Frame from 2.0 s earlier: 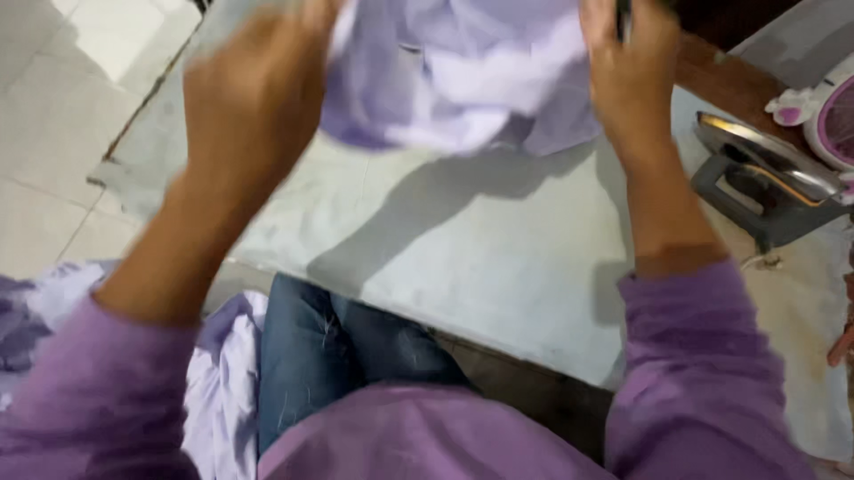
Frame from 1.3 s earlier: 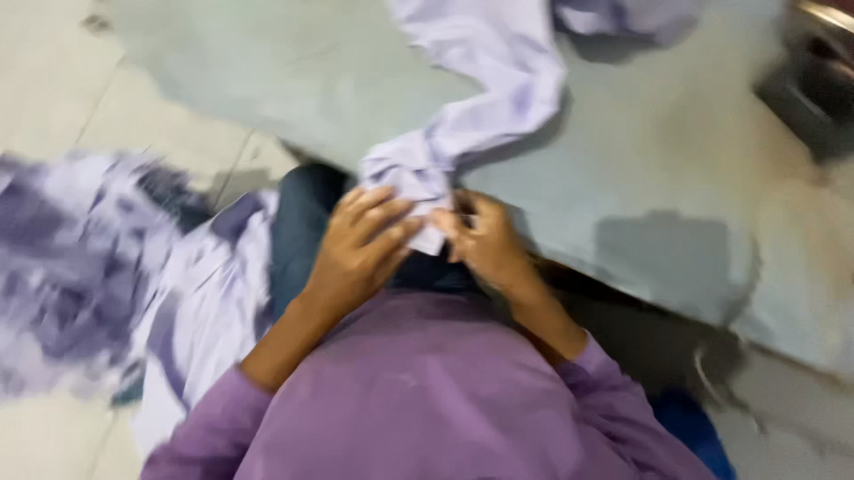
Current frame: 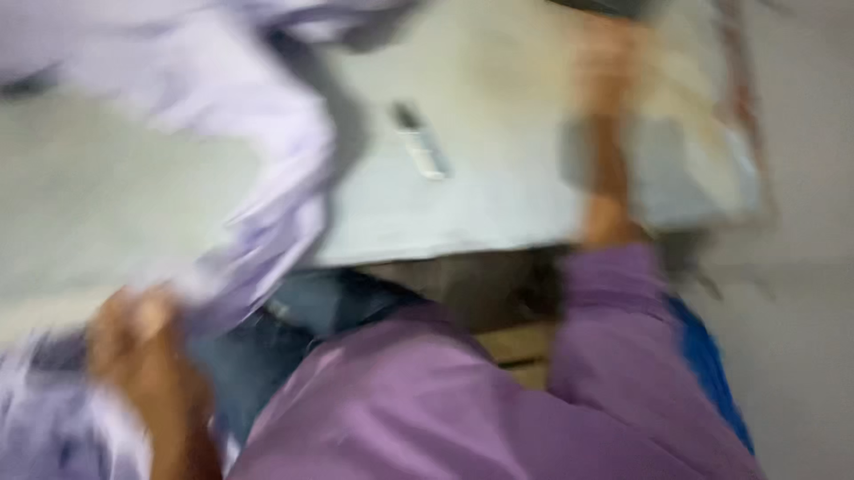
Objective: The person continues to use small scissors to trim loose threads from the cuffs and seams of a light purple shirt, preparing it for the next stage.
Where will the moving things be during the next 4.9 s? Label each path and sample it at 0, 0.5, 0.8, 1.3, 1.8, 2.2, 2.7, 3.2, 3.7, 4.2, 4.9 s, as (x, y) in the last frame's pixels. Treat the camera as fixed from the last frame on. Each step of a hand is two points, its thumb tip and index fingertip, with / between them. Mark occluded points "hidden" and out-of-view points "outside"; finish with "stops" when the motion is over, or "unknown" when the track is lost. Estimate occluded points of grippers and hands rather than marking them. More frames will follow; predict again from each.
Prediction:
light purple shirt: (227, 73) (173, 96) (147, 104) (187, 130) (179, 126) (143, 153) (193, 130) (198, 174) (228, 179) (226, 191) (239, 191)
small thread snips with black blades: (420, 141) (420, 141) (420, 141) (420, 141) (420, 141) (420, 141) (420, 141) (420, 141) (420, 141) (420, 141) (404, 134)
orange-handled seam ripper: hidden hidden hidden hidden hidden (278, 308) (292, 295) (306, 282) (308, 334) (309, 282) (329, 167)
left hand: (152, 308)/(137, 307) (140, 292)/(159, 283) (127, 308)/(144, 299) (131, 323)/(149, 309) (227, 351)/(182, 318) (144, 344)/(86, 330) (181, 306)/(192, 316) (241, 345)/(239, 333) (246, 311)/(262, 306) (264, 317)/(271, 302) (261, 320)/(269, 306)

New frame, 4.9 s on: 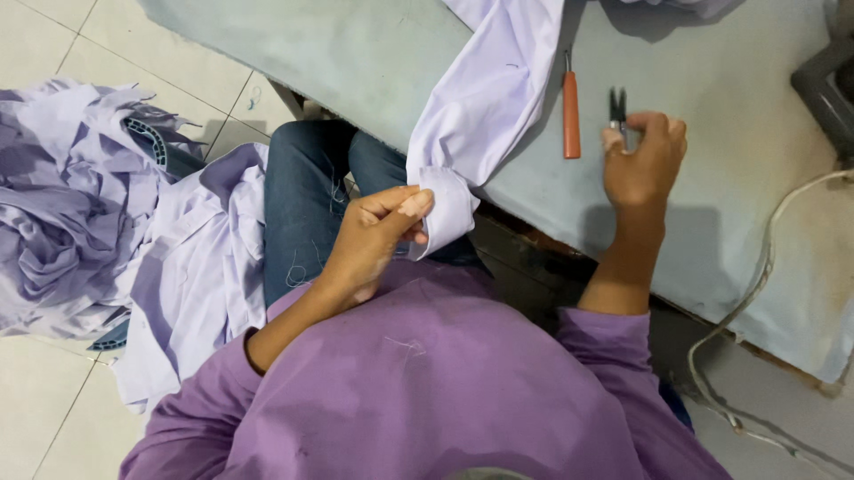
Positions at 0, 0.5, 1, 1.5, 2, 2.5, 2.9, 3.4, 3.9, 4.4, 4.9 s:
light purple shirt: (494, 80) (498, 91) (499, 90) (498, 91) (493, 92) (497, 97) (495, 99) (494, 96) stops
small thread snips with black blades: (618, 124) (570, 162) (498, 219) (554, 173) (638, 103) stops
orange-handled seam ripper: (570, 109) (570, 109) (570, 109) (570, 109) (569, 104) (488, 235) (482, 242) (482, 244) (473, 232) (470, 229) (465, 225)
left hand: (427, 201)/(432, 194) (442, 207)/(445, 197) (460, 217)/(465, 206) (446, 215)/(451, 207) (439, 209)/(446, 210) (458, 213)/(460, 202) (449, 212)/(452, 198) (445, 212)/(448, 198) (452, 224)/(449, 215) (460, 233)/(460, 235) (456, 230)/(449, 211)
right hand: (605, 140)/(630, 126) (525, 209)/(513, 206) (488, 218)/(486, 227) (502, 172)/(500, 180) (571, 120)/(577, 114) (496, 242)/(479, 236) (484, 253)/(471, 245) (484, 257)/(470, 244) (474, 250)/(467, 250) (475, 256)/(471, 264) (466, 245)/(462, 264)

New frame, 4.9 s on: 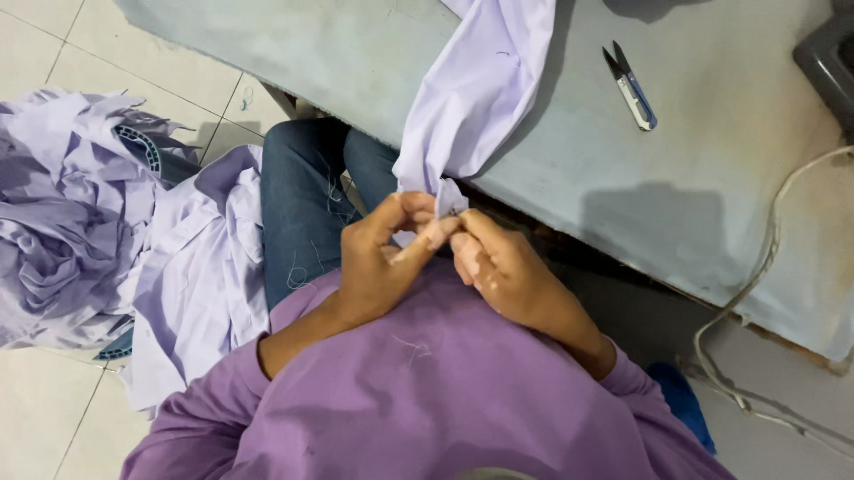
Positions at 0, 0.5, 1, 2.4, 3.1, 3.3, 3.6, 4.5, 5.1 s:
light purple shirt: (480, 80) (479, 78) (480, 75) (482, 73) (477, 75) (474, 67) (488, 71) (421, 62) (406, 57)
orange-handled seam ripper: (459, 217) (452, 217) (449, 214) (444, 215) (593, 117) (645, 83) (643, 110) stops
left hand: (450, 223)/(442, 204) (432, 210)/(432, 204) (437, 220)/(433, 225) (423, 210)/(421, 215) (376, 182)/(383, 187) (339, 157)/(364, 149) (347, 173)/(371, 163) (317, 155)/(296, 138) (370, 177)/(364, 167)
right hand: (462, 238)/(458, 257) (456, 229)/(437, 238) (453, 226)/(442, 251) (447, 224)/(440, 250) (573, 105)/(571, 93) (580, 110)/(577, 110) (480, 119)/(479, 141) (435, 176)/(434, 146) (382, 193)/(387, 173)

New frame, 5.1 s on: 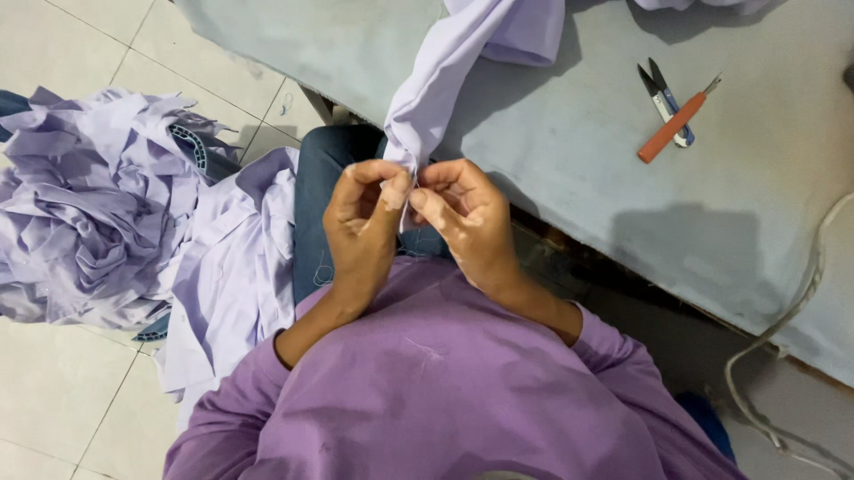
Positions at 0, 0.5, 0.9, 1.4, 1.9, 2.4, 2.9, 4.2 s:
light purple shirt: (443, 67) (447, 65) (444, 59) (435, 56) (425, 60) (431, 59) (443, 61) (473, 58)
left hand: (403, 180)/(397, 170) (428, 219)/(417, 177) (406, 188)/(402, 162) (410, 183)/(412, 167) (414, 194)/(410, 176) (436, 206)/(436, 184) (427, 197)/(432, 187) (427, 189)/(429, 185)
right hand: (413, 195)/(418, 177) (434, 188)/(436, 194) (423, 201)/(431, 180) (439, 179)/(450, 177) (444, 178)/(445, 185) (459, 181)/(455, 184) (446, 197)/(458, 172) (437, 202)/(428, 207)

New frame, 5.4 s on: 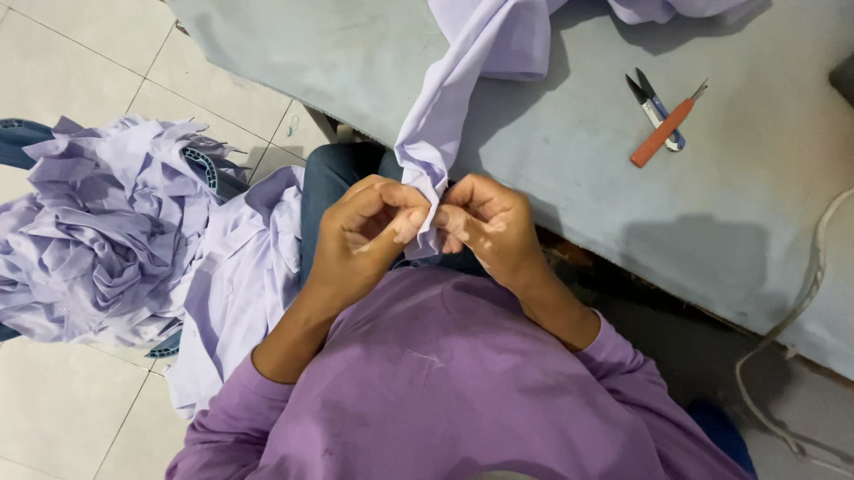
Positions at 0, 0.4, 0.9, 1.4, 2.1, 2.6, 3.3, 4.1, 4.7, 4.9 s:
light purple shirt: (451, 77) (439, 80) (442, 83) (444, 84) (446, 87) (421, 88) (440, 74) (453, 72) (473, 75) (474, 78)
left hand: (426, 215)/(426, 210) (435, 214)/(430, 214) (438, 214)/(434, 218) (439, 221)/(443, 223) (434, 221)/(431, 224) (409, 237)/(418, 245) (402, 191)/(402, 196) (408, 198)/(409, 207) (417, 211)/(422, 208) (425, 212)/(434, 206)
right hand: (435, 211)/(440, 218) (441, 220)/(438, 224) (450, 225)/(445, 215) (454, 225)/(446, 211) (449, 227)/(442, 217) (426, 205)/(427, 193) (420, 199)/(426, 200) (415, 207)/(426, 211) (419, 227)/(429, 225) (435, 196)/(436, 215)

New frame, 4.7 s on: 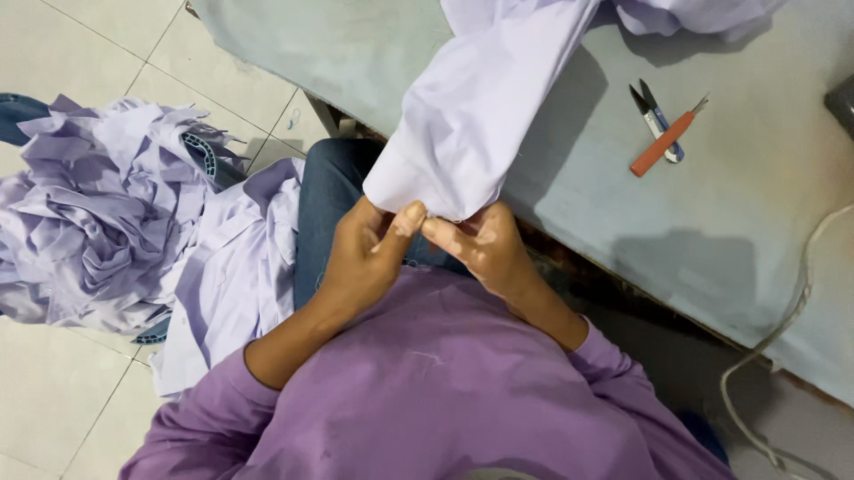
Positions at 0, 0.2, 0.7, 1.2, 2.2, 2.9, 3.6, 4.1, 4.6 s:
light purple shirt: (487, 77) (487, 80) (486, 89) (464, 82) (509, 84) (516, 72) outside outside outside
small thread snips with black blades: (655, 121) (655, 121) (655, 121) (655, 121) (655, 121) (655, 121) (655, 121) (721, 119) (730, 131)
left hand: (423, 208)/(428, 205) (432, 209)/(440, 204) (440, 208)/(448, 200) (409, 209)/(407, 188) (409, 227)/(416, 238) (398, 203)/(412, 197) (378, 177)/(371, 173) outside outside
right hand: (423, 225)/(433, 224) (441, 194)/(440, 214) (445, 201)/(446, 221) (435, 236)/(459, 248) (426, 174)/(425, 172) (461, 134)/(457, 148) (492, 167)/(481, 140) (703, 135)/(731, 108) (756, 4)/(755, 2)

